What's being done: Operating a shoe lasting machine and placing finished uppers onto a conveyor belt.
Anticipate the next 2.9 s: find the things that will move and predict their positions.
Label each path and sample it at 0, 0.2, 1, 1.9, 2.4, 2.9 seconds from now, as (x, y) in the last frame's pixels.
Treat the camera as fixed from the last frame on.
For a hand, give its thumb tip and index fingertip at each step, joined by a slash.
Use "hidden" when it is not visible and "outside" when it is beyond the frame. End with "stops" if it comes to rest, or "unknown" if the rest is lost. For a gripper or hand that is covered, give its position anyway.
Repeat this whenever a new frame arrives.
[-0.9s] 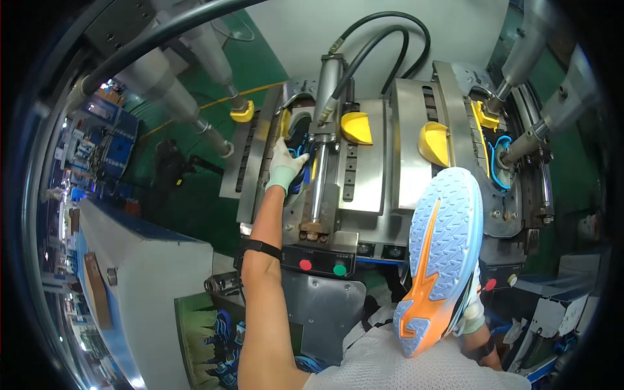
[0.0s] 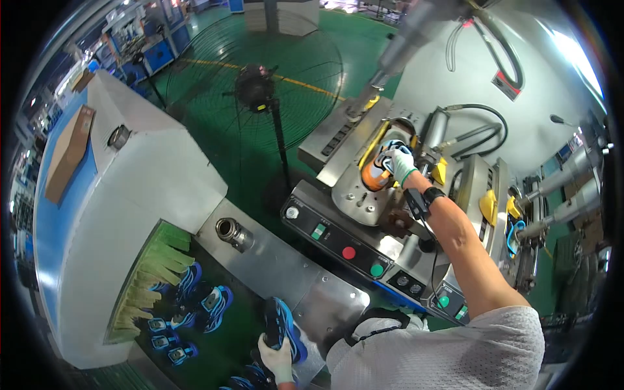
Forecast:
sneaker with light blue and orange sole: (383, 165) (381, 163) (383, 158) (383, 144) stops
black and blue sneaker: (284, 329) (284, 354) (282, 350) (291, 350) stops
black and blue sneaker: (181, 354) (181, 354) (181, 354) (181, 354) (185, 353) (337, 337)
left hand: (285, 341)/(264, 336) (297, 364)/(274, 362) (295, 367)/(274, 368) (197, 357)/(183, 362) (171, 352)/(170, 352) (351, 347)/(350, 343)
right hand: (383, 150)/(384, 149) (381, 151)/(381, 151) (367, 135)/(371, 138) (401, 319)/(404, 299) (363, 347)/(377, 331) (335, 354)/(341, 337)

